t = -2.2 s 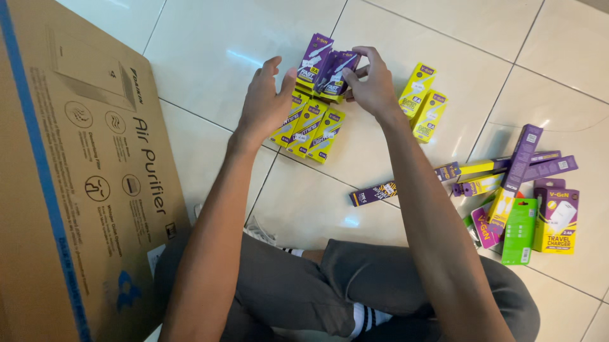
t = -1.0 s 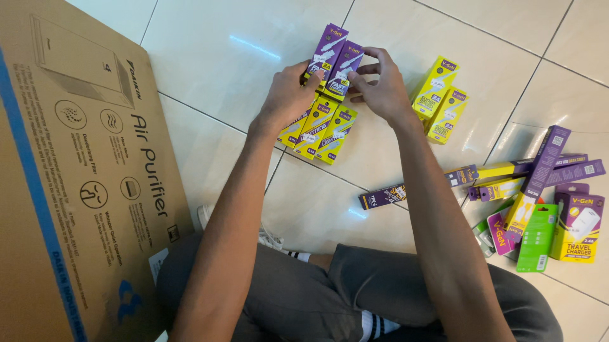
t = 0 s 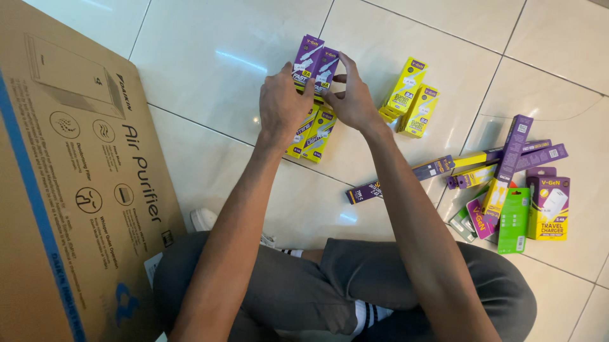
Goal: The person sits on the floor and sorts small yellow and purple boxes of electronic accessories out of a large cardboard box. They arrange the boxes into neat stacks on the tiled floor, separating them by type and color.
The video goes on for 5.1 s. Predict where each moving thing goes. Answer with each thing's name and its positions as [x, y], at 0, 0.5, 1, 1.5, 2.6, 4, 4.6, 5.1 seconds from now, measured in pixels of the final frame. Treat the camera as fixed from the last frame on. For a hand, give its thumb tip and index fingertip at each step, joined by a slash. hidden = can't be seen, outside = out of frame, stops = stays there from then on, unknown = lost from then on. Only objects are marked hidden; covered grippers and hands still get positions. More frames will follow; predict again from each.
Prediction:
long dark purple Type-C cable box: [411, 176] [411, 176] [410, 166] [490, 137] [455, 141] [421, 187] stops
long yellow-purple Fast USB cable box: [493, 155] [493, 155] [493, 155] [493, 155] [464, 166] [416, 169] [419, 181] [382, 143]
left hand: [318, 84]/[300, 85] [383, 182]/[382, 150] [387, 202]/[378, 186] [470, 160]/[461, 142] [441, 201]/[434, 191] [381, 245]/[369, 216] [395, 260]/[379, 229] [353, 237]/[339, 198]
right hand: [322, 93]/[340, 56] [402, 135]/[397, 110] [443, 176]/[455, 160] [496, 152]/[516, 137] [539, 172]/[552, 166] [518, 135]/[472, 127] [507, 131]/[461, 145] [460, 137]/[400, 113]

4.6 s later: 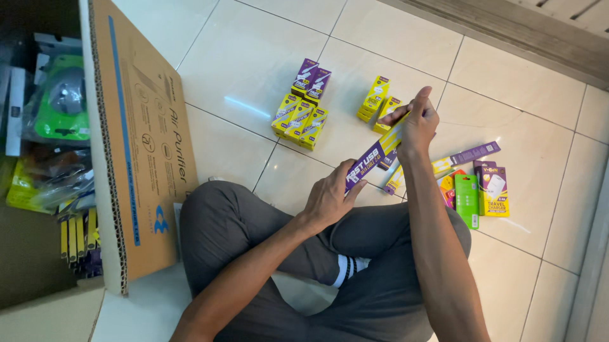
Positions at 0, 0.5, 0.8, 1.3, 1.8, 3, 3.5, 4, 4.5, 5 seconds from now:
long dark purple Type-C cable box: [389, 160] [389, 160] [389, 160] [389, 160] [389, 160] [410, 136] [390, 160] stops
long yellow-purple Fast USB cable box: [385, 145] [357, 110] [268, 68] [268, 99] [261, 95] stops
long yellow-purple Fast USB cable box: [397, 179] [397, 179] [397, 179] [397, 179] [397, 179] [422, 156] [442, 137] [347, 99] [333, 113] [337, 108]
left hand: [367, 187]/[356, 168] [336, 156]/[327, 136] [265, 99]/[253, 92] [266, 120]/[259, 118] [258, 118]/[249, 116] [397, 168]/[391, 156] [408, 141]/[425, 116] [332, 137]/[320, 112] [329, 154]/[321, 127] [327, 147]/[320, 121]
right hand: [429, 93]/[408, 111] [397, 86]/[366, 83] [364, 92]/[349, 87] [342, 101]/[329, 100] [350, 107]/[343, 107] [406, 152]/[437, 149] [432, 121]/[419, 143] [410, 97]/[365, 105] [362, 88]/[343, 87] [378, 88]/[350, 86]

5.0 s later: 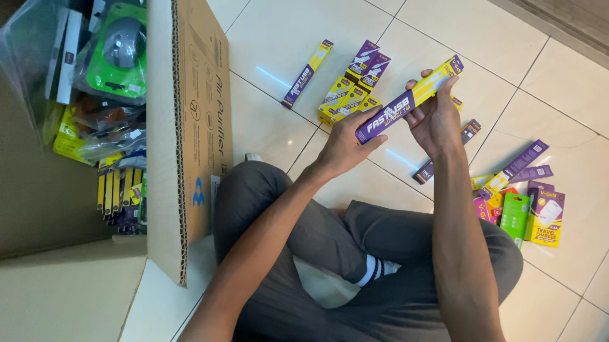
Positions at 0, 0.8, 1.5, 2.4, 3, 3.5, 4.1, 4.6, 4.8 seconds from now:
long yellow-purple Fast USB cable box: [307, 74] [311, 68] [434, 12] [477, 29] [491, 43] [492, 42] [473, 82] [430, 111] [436, 143]
long yellow-purple Fast USB cable box: [409, 100] [428, 75] [509, 49] [517, 68] [520, 76] [519, 76] [517, 80] [461, 119] [460, 154]
left hand: [386, 141]/[382, 111] [309, 88]/[296, 81] [372, 22]/outside [394, 44]/outside [393, 53]/outside [399, 60]/outside [399, 127]/[420, 86] [413, 164]/[411, 128] [424, 174]/[422, 145]
right hand: [458, 83]/[423, 76] [477, 70]/[445, 62] [576, 83]/[546, 47] [603, 99]/[550, 57] outside/[566, 55] outside/[564, 52] [540, 80]/[468, 67] [394, 150]/[402, 119] [409, 169]/[420, 147]

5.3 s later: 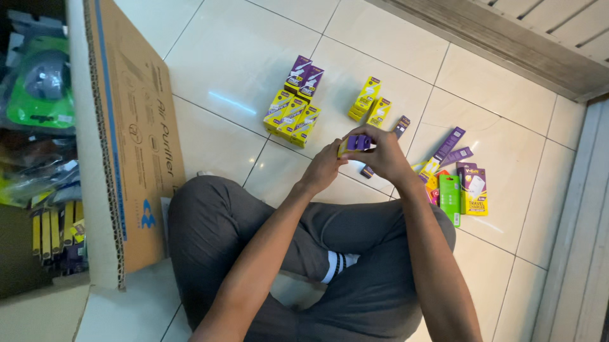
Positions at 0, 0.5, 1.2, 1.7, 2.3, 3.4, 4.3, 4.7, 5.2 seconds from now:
long dark purple Type-C cable box: [394, 136] [394, 136] [394, 136] [394, 136] [394, 136] [394, 136] [393, 147] [402, 150] [405, 124]
long yellow-purple Fast USB cable box: [350, 144] [257, 59] [257, 97] [263, 96] [277, 94] stops
long yellow-purple Fast USB cable box: [363, 143] [260, 61] [258, 97] [263, 95] [275, 93] hidden hidden hidden hidden
left hand: [351, 162]/[346, 145] [260, 106]/[244, 80] [255, 112]/[243, 103] [259, 107]/[253, 96] [271, 104]/[270, 90] [285, 116]/[276, 99] [387, 179]/[372, 165] [378, 180]/[374, 169] [379, 174]/[367, 155]
right hand: [343, 163]/[349, 142] [317, 49]/[327, 24] [285, 75]/[284, 64] [286, 130]/[297, 110] [276, 141]/[290, 110] [279, 142]/[293, 113] [387, 139]/[398, 137] [409, 134]/[425, 125] [429, 95]/[437, 89]

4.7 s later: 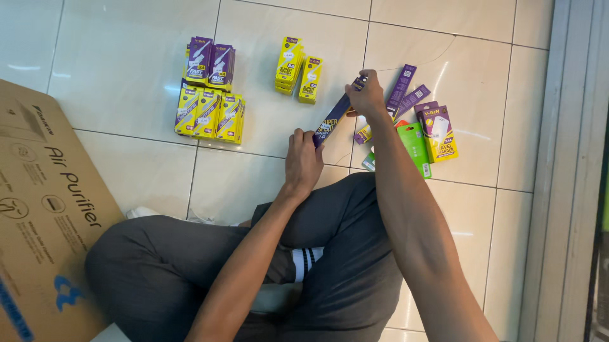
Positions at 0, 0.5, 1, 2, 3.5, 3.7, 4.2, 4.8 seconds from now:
long dark purple Type-C cable box: [338, 112] [295, 105] [325, 116] [331, 54] [291, 148] stops
long yellow-purple Fast USB cable box: [398, 94] [398, 94] [394, 106] [420, 40] [138, 46] [106, 65] [155, 92] [160, 75]
left hand: [322, 154]/[314, 142] [297, 165]/[272, 149] [320, 177]/[317, 165] [313, 89]/[337, 107] [134, 135]/[113, 110] [126, 122]/[120, 114] [167, 131]/[157, 127] [164, 120]/[151, 115]
right hand: [345, 88]/[361, 70] [314, 55]/[326, 40] [419, 115]/[378, 92] [455, 30]/[433, 40] [102, 66]/[125, 60] [81, 48]/[103, 44] [163, 53]/[169, 51] [151, 49]/[149, 38]

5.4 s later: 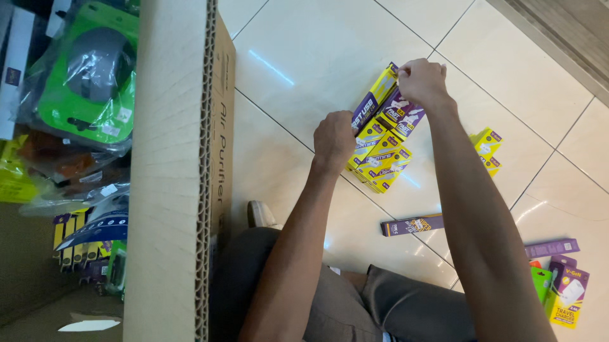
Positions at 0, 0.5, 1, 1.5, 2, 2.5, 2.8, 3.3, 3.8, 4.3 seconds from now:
long yellow-purple Fast USB cable box: [373, 100] [376, 101] [376, 103] [377, 123] stops
long yellow-purple Fast USB cable box: [544, 249] [544, 249] [544, 249] [544, 249] [533, 256] [565, 221] outside outside outside [371, 97]
left hand: [372, 138]/[358, 129] [374, 139]/[361, 130] [368, 137]/[353, 133] [434, 160]/[445, 146] [569, 273]/[575, 263] [541, 259]/[547, 232] outside outside outside [372, 159]/[356, 124]
right hand: [405, 72]/[394, 83] [402, 67]/[390, 72] [406, 69]/[395, 74] [485, 176]/[482, 158] [528, 284]/[529, 256] [576, 252]/[595, 236] outside outside outside [465, 139]/[475, 105]

